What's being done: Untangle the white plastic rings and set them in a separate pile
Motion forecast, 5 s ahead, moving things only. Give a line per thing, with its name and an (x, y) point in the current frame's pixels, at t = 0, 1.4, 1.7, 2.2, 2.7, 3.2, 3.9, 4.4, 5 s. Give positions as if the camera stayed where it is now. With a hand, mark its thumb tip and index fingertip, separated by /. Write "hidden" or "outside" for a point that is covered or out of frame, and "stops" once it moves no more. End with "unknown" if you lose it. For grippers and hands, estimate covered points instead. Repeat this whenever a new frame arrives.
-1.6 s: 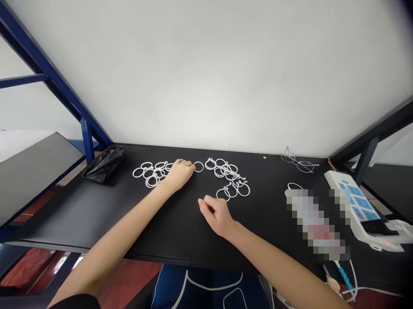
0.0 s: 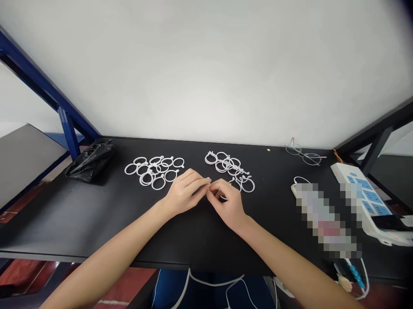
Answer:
white plastic ring: (208, 182) (196, 193) (194, 195) (193, 197) (193, 197) (196, 191) hidden hidden hidden
left hand: (206, 186)/(212, 183) (194, 194)/(202, 192) (194, 183)/(199, 196) (196, 186)/(198, 201) (193, 178)/(198, 200) (206, 191)/(198, 191) (190, 168)/(188, 171) stops
right hand: (208, 189)/(209, 195) (205, 197)/(199, 194) (204, 200)/(204, 204) (201, 205)/(205, 212) (203, 204)/(206, 213) (206, 193)/(206, 200) (205, 196)/(203, 196) (204, 196)/(202, 196) (205, 191)/(207, 193)

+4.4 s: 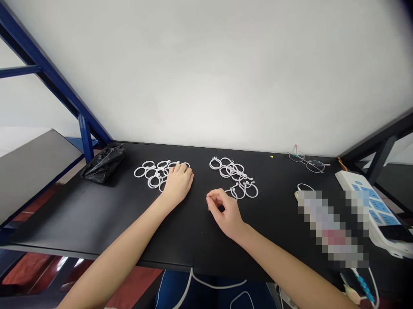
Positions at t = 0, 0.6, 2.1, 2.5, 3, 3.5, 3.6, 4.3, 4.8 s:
white plastic ring: (229, 195) hidden (217, 183) (212, 183) (211, 187) (209, 186) stops
left hand: (192, 174)/(191, 176) (192, 174)/(191, 176) (207, 186)/(208, 189) (206, 187)/(217, 182) (213, 186)/(218, 186) (214, 187)/(215, 183) (214, 187)/(215, 183) (212, 190)/(213, 184) (213, 191)/(213, 185)
right hand: (209, 199)/(207, 200) (210, 195)/(212, 197) (216, 200)/(206, 201) (217, 198)/(207, 202) (211, 203)/(203, 214) (209, 206)/(203, 219) (208, 207)/(202, 220) (216, 197)/(209, 201) (217, 195)/(212, 197)

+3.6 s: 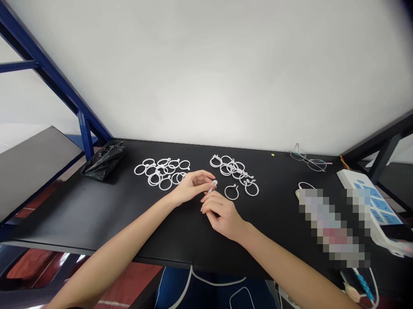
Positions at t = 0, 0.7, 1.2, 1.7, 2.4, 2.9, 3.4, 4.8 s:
left hand: (214, 185)/(215, 181) (213, 188)/(213, 182) (214, 189)/(213, 183) (214, 191)/(213, 183) (213, 200)/(217, 187) (215, 198)/(218, 186) (215, 193)/(218, 186) (216, 190)/(214, 193)
right hand: (209, 205)/(203, 218) (216, 195)/(209, 199) (218, 193)/(212, 195) (216, 193)/(212, 194) (215, 193)/(213, 195) (216, 193)/(214, 193) (218, 190)/(216, 186) (218, 189)/(216, 189)

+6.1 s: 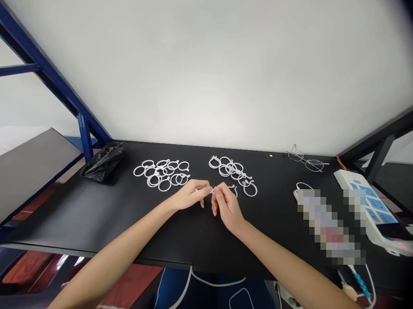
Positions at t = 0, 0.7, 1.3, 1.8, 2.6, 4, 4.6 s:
white plastic ring: (204, 190) (184, 166) (174, 165) hidden hidden hidden hidden
white plastic ring: (232, 192) (232, 192) (232, 192) (222, 190) (209, 187) (206, 192) (207, 191)
left hand: (213, 187)/(206, 198) (193, 164)/(190, 172) (179, 165)/(174, 169) (183, 165)/(177, 167) (199, 176)/(197, 177) (205, 185)/(206, 194) (207, 179)/(209, 192)
right hand: (216, 188)/(216, 200) (220, 186)/(219, 194) (221, 185)/(220, 187) (222, 199)/(209, 193) (217, 193)/(211, 192) (208, 197)/(208, 204) (214, 195)/(219, 207)

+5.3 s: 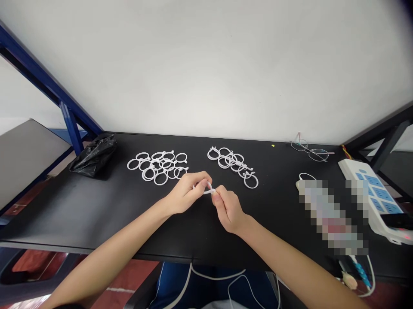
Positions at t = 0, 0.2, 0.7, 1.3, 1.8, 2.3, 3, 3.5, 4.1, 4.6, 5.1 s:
white plastic ring: (205, 189) (204, 190) (207, 187) (193, 171) (189, 169) hidden hidden hidden hidden hidden hidden
white plastic ring: hidden hidden hidden hidden hidden (218, 174) (214, 183) (212, 183) (214, 176) (209, 186) (201, 184)
left hand: (208, 179)/(208, 190) (208, 179)/(207, 191) (208, 174)/(207, 188) (205, 177)/(194, 170) (194, 170)/(192, 167) (195, 170)/(196, 169) (208, 180)/(214, 177) (205, 178)/(211, 179) (207, 182)/(215, 182) (213, 190)/(218, 181) (217, 189)/(210, 189)
right hand: (214, 194)/(217, 205) (213, 195)/(217, 207) (214, 191)/(215, 201) (221, 174)/(216, 172) (217, 177)/(215, 173) (219, 180)/(215, 178) (215, 181)/(212, 185) (210, 184)/(208, 181) (214, 181)/(214, 172) (212, 185)/(216, 189) (216, 182)/(217, 187)

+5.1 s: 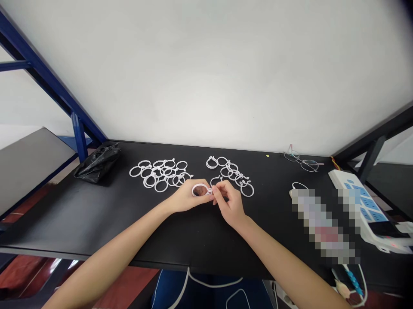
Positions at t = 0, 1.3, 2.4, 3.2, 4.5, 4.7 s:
left hand: (215, 195)/(208, 196) (213, 194)/(210, 196) (209, 186)/(208, 191) stops
right hand: (214, 189)/(215, 194) (211, 191)/(211, 192) (211, 189)/(209, 197) (210, 189)/(210, 197) (208, 190)/(207, 199) (208, 192)/(206, 197)

